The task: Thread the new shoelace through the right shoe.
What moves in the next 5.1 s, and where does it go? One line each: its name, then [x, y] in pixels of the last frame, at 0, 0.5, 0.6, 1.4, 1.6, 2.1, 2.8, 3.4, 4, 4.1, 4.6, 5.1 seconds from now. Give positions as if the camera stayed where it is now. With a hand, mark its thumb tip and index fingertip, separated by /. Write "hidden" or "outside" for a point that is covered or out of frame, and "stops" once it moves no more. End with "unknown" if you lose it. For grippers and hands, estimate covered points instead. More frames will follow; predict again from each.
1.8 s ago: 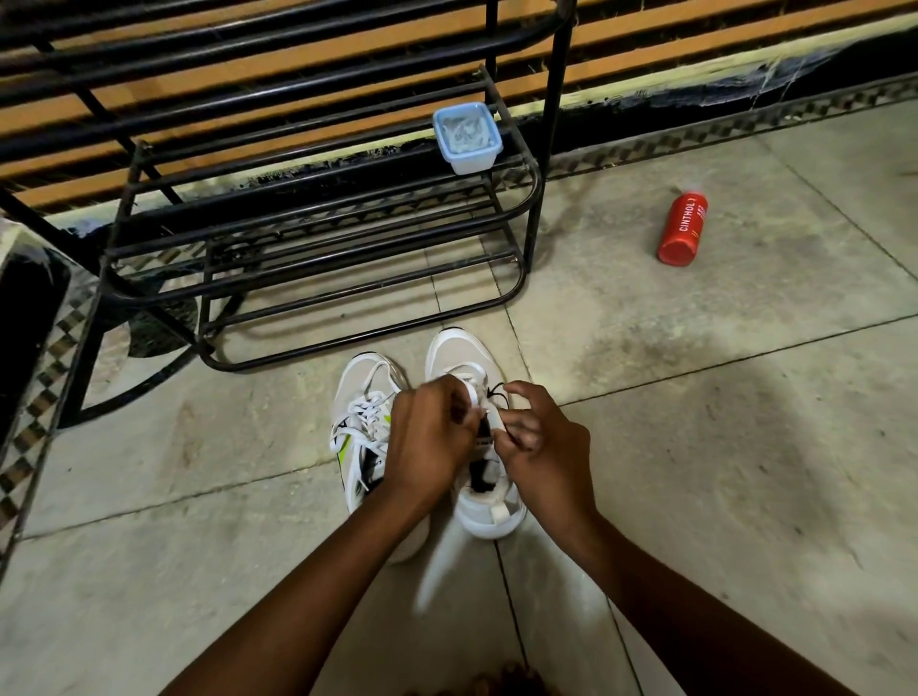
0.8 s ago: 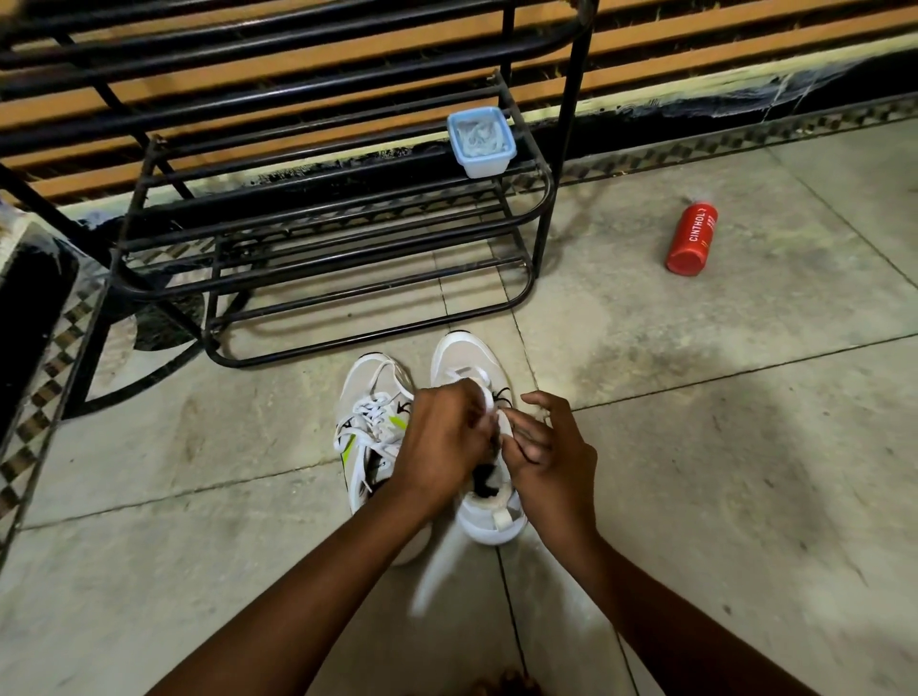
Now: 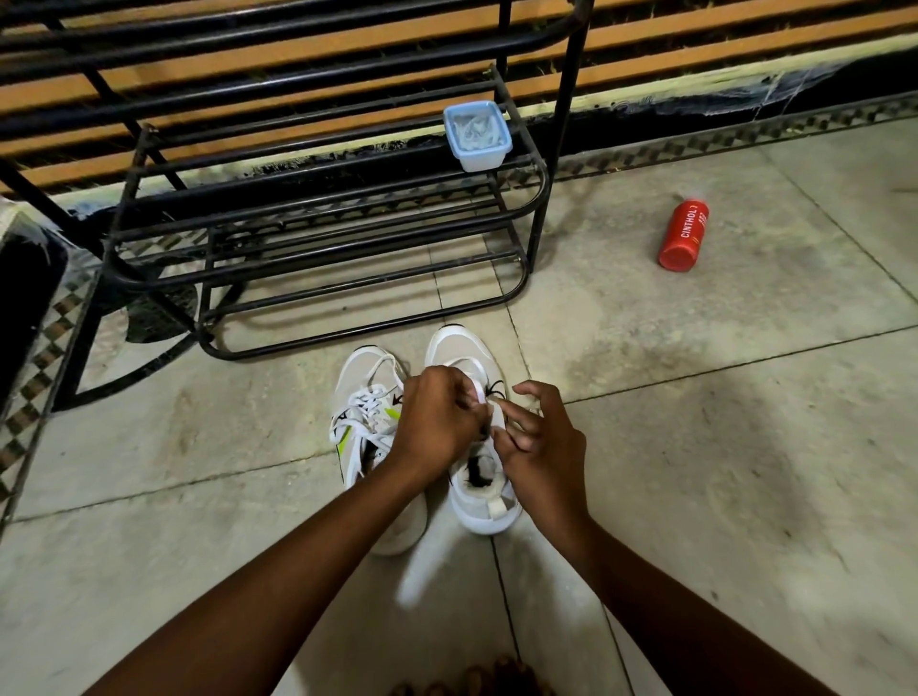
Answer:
white sneaker with lime accents: [475, 429] [475, 430] [474, 431] [472, 429] [470, 430] [473, 433] [473, 436] [463, 476] stops
white shoelace: [476, 389] [474, 384] [472, 385] [483, 401] [480, 398] [479, 399] [479, 398] [462, 407] [447, 405] [449, 396] [452, 355] [447, 355]
left hand: [482, 408]/[476, 411] [482, 409]/[469, 388] [491, 410]/[466, 383] [492, 441]/[451, 422] [491, 441]/[449, 423] [494, 442]/[457, 420] [475, 433]/[450, 400] [416, 311]/[435, 337] [395, 247]/[421, 304] [395, 221]/[420, 280] [383, 191]/[402, 178] [376, 176]/[389, 163]
right hand: [501, 433]/[513, 396] [510, 408]/[494, 400] [508, 404]/[496, 406] [521, 404]/[525, 403] [524, 382]/[516, 385] [508, 400]/[525, 412] [524, 386]/[526, 397] [514, 323]/[489, 330] [482, 219]/[480, 256] [478, 208]/[478, 253] [511, 143]/[488, 149] [482, 157]/[466, 155]

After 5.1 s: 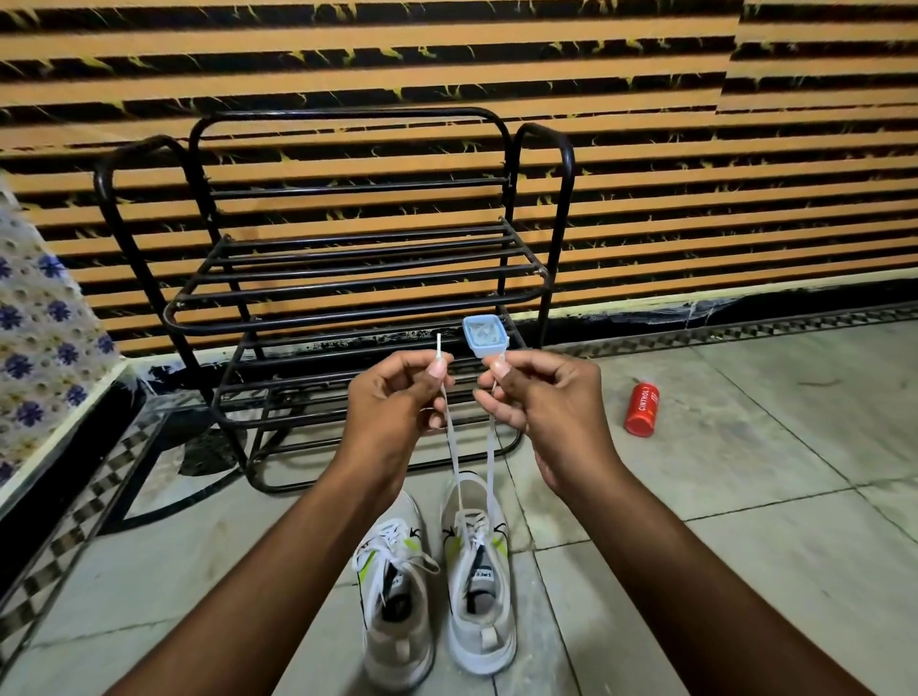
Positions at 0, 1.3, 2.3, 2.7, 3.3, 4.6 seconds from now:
white shoelace: [473, 471] [476, 469] [486, 538] [490, 551] [481, 549] [485, 475]
left hand: [440, 369]/[446, 362] [459, 376]/[459, 369] [467, 530]/[476, 536] [485, 532]/[475, 538] [478, 560]/[469, 550] [433, 367]/[440, 369]
right hand: [497, 365]/[489, 364] [484, 362]/[507, 342] [493, 561]/[495, 539] [493, 572]/[496, 551] [496, 581]/[496, 561] [503, 379]/[502, 376]

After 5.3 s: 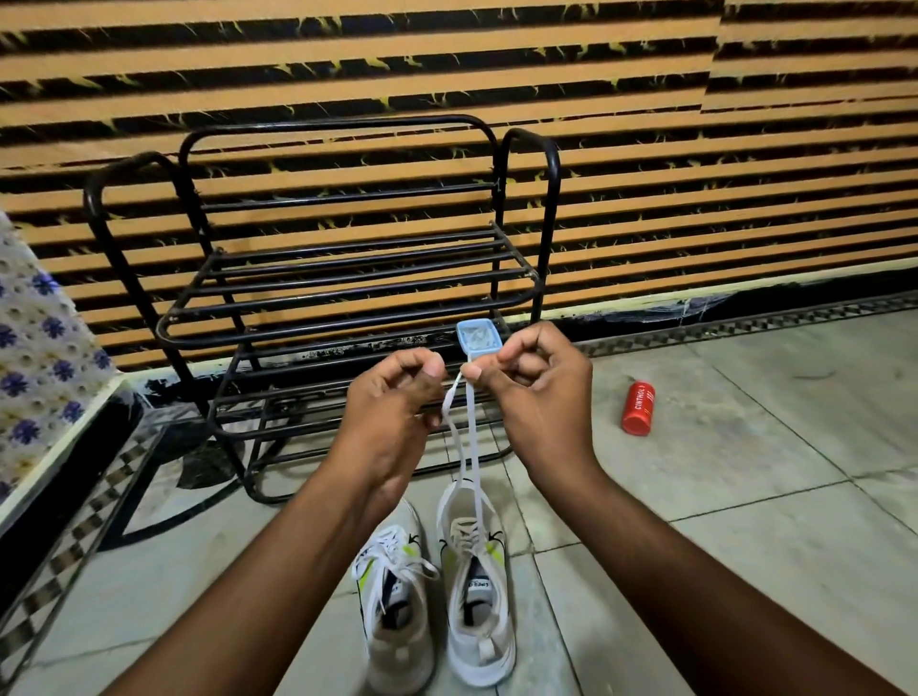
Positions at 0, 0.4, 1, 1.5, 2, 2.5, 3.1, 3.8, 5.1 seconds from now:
white shoelace: [470, 466] [487, 490] [491, 524] [492, 523] [469, 478] [465, 473] [466, 472] [470, 474] [479, 532]
left hand: [442, 366]/[442, 364] [442, 433]/[445, 430] [456, 531]/[452, 539] [448, 524]/[462, 524] [442, 389]/[444, 381] [445, 367]/[447, 365] [449, 370]/[454, 366] [451, 372]/[454, 368] [468, 512]/[467, 531]
right hand: [471, 369]/[503, 362] [491, 376]/[519, 369] [496, 419]/[511, 416] [496, 425]/[508, 422] [477, 381]/[482, 373] [470, 376]/[491, 360] [470, 374]/[493, 359] [474, 372]/[497, 358] [492, 532]/[495, 542]

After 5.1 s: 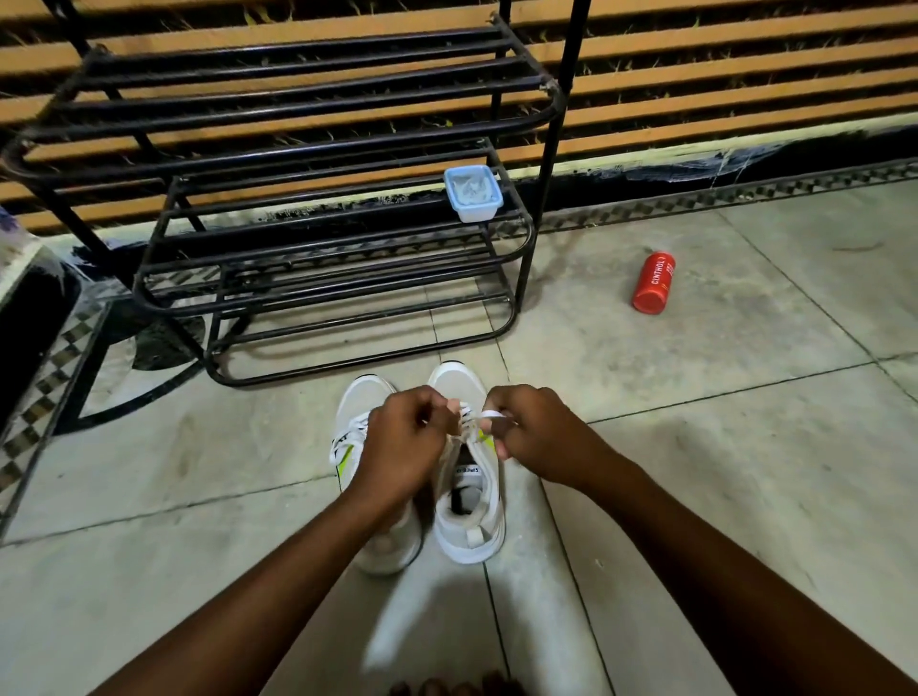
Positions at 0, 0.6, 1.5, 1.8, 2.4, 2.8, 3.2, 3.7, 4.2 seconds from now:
white shoelace: [469, 422] [438, 440] [461, 426] [472, 411] [465, 409] [455, 413] [456, 407] [456, 436] [459, 439]
left hand: [457, 401]/[455, 421] [406, 394]/[417, 394] [456, 369]/[456, 391] [473, 395]/[467, 412] [457, 407]/[449, 408] [450, 411]/[455, 392] [431, 389]/[430, 395] [370, 437]/[365, 446] [362, 448]/[363, 453]
right hand: [485, 421]/[488, 432] [467, 441]/[448, 445] [484, 385]/[468, 394] [497, 370]/[483, 375] [456, 400]/[462, 388] [467, 393]/[466, 389] [475, 399]/[478, 395] [532, 429]/[542, 436] [550, 444]/[557, 450]

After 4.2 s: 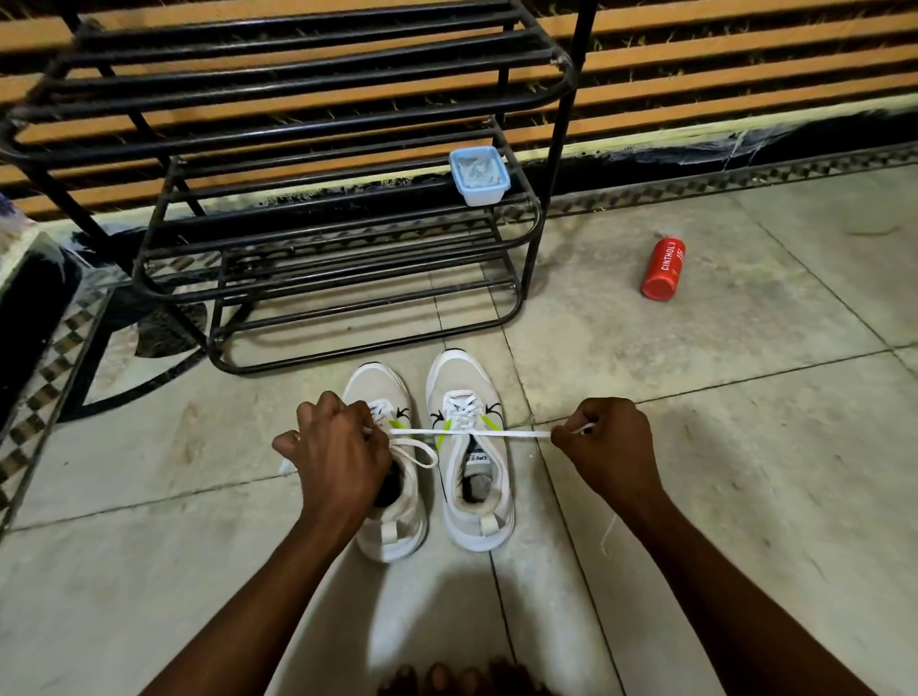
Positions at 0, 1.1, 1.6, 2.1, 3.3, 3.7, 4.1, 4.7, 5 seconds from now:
white shoelace: [465, 428] [464, 418] [479, 405] [476, 410] [469, 422] [472, 405] [474, 407] [462, 406] [459, 405]
left hand: [366, 437]/[368, 441] [421, 381]/[434, 414] [467, 413]/[481, 402] [480, 418]/[468, 385] [448, 369]/[446, 373] [464, 367]/[461, 377] [468, 392]/[465, 397] [437, 392]/[445, 371] [446, 399]/[455, 375]
right hand: [557, 433]/[565, 438] [519, 425]/[522, 438] [493, 400]/[482, 387] [494, 411]/[483, 405] [497, 410]/[477, 399] [495, 377]/[484, 377] [493, 386]/[493, 387] [478, 397]/[478, 390] [480, 393]/[476, 391]

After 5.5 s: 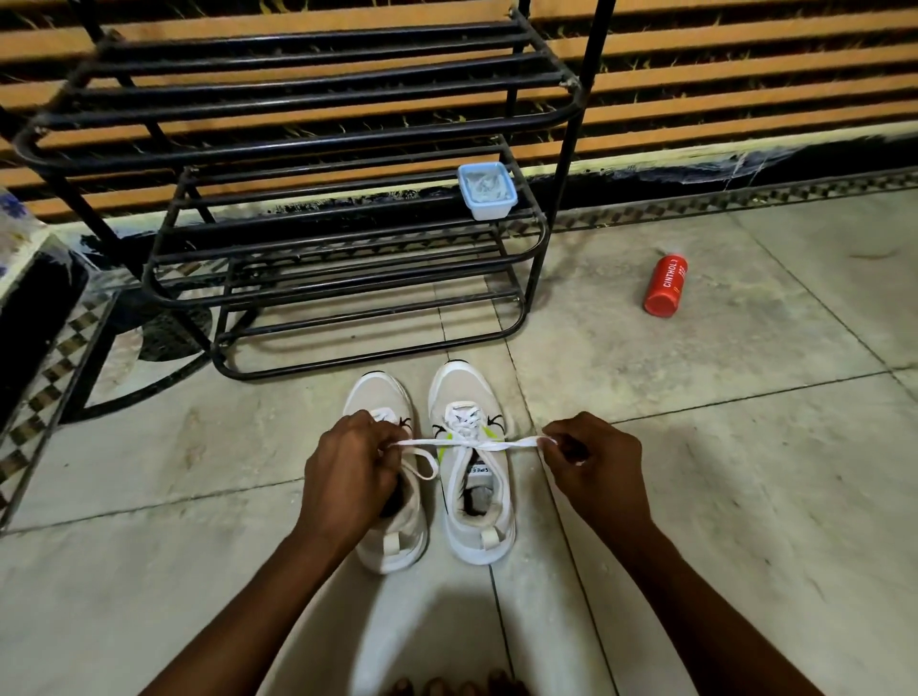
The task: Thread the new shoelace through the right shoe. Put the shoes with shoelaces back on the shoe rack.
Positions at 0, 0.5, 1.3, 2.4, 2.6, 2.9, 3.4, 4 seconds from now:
white sneaker with lime accents: [473, 464] [473, 464] [473, 464] [462, 459] [451, 447] [451, 421] [403, 149] [366, 30]
white sneaker with lime accents: [390, 472] [390, 472] [390, 472] [364, 483] [336, 479] [235, 465] outside [213, 10]
white shoelace: [468, 441] [464, 440] [463, 443] [455, 424] [440, 390] [428, 313] outside outside
left hand: [392, 451]/[406, 439] [364, 497]/[365, 469] [354, 497]/[355, 471] [346, 549]/[378, 519] [315, 527]/[357, 496] [267, 457]/[267, 445] [95, 113]/outside [214, 12]/outside
right hand: [547, 443]/[548, 437] [548, 445]/[545, 448] [556, 450]/[555, 461] [482, 527]/[479, 510] [471, 510]/[458, 474] [445, 464]/[463, 433] [366, 153]/[475, 63] [350, 35]/outside

